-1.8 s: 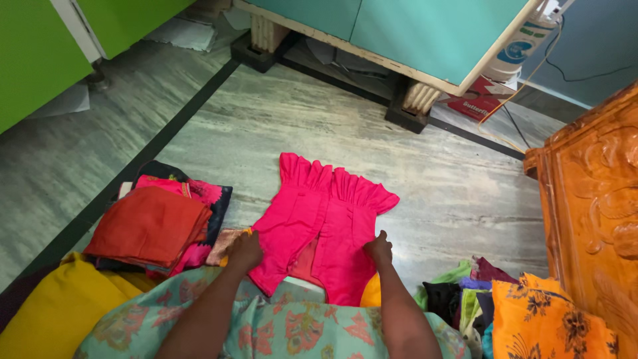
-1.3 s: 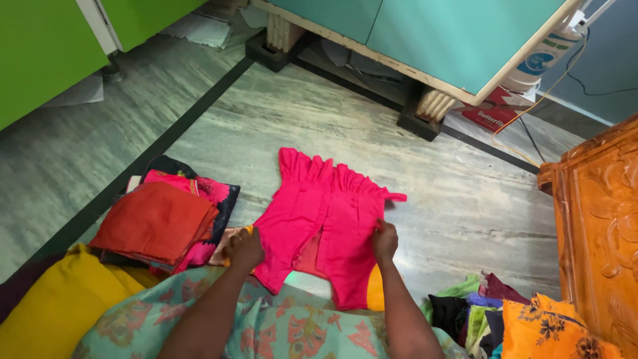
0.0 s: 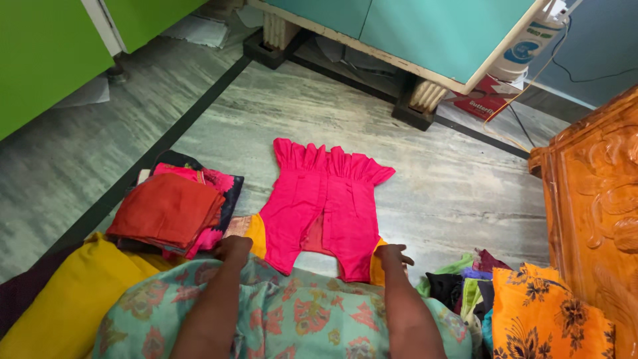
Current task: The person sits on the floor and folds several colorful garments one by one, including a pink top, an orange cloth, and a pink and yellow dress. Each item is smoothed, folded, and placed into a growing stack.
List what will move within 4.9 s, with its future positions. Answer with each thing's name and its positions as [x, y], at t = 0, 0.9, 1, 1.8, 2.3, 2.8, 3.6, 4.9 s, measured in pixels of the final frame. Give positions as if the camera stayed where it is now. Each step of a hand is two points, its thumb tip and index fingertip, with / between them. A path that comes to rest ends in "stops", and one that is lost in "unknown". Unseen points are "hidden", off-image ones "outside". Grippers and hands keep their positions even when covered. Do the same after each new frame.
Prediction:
pink and yellow ruffled dress: [323, 211] [320, 205] [321, 205] [324, 192] [322, 196] [323, 194] [327, 193] [358, 202]
left hand: [245, 248]/[228, 240] [258, 202]/[252, 197] [257, 202]/[253, 195] [314, 219]/[312, 216] [317, 221]/[315, 226] [316, 226]/[310, 219] [312, 227]/[317, 214] [312, 127]/[311, 94]
right hand: [374, 248]/[405, 249] [381, 231]/[391, 233] [380, 227]/[389, 230] [321, 213]/[326, 204] [329, 210]/[337, 191] [333, 211]/[332, 194] [321, 223]/[320, 211] [477, 159]/[473, 148]

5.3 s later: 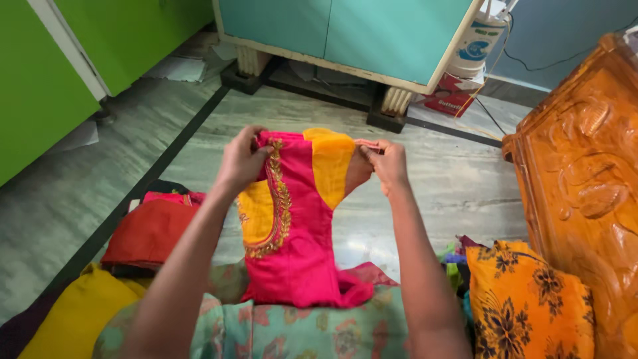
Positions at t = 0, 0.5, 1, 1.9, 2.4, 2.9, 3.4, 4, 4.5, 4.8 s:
pink and yellow ruffled dress: [301, 213] [317, 137] [311, 228] [317, 214] [316, 212] [318, 217] [320, 208] [316, 211] [306, 222] [302, 232]
left hand: [273, 144]/[265, 125] [267, 164]/[267, 156] [268, 295]/[279, 269] [277, 274]/[283, 249] [290, 283]/[289, 260] [282, 280]/[284, 272] [280, 282]/[282, 276] [278, 282]/[283, 273] [282, 270]/[283, 265] [271, 210]/[264, 203]
right hand: [361, 147]/[359, 143] [373, 182]/[370, 177] [332, 290]/[324, 288] [329, 252]/[329, 252] [325, 238]/[325, 239] [338, 260]/[333, 256] [292, 226]/[293, 221] [304, 233]/[297, 222] [301, 269]/[290, 243] [304, 247]/[298, 241]

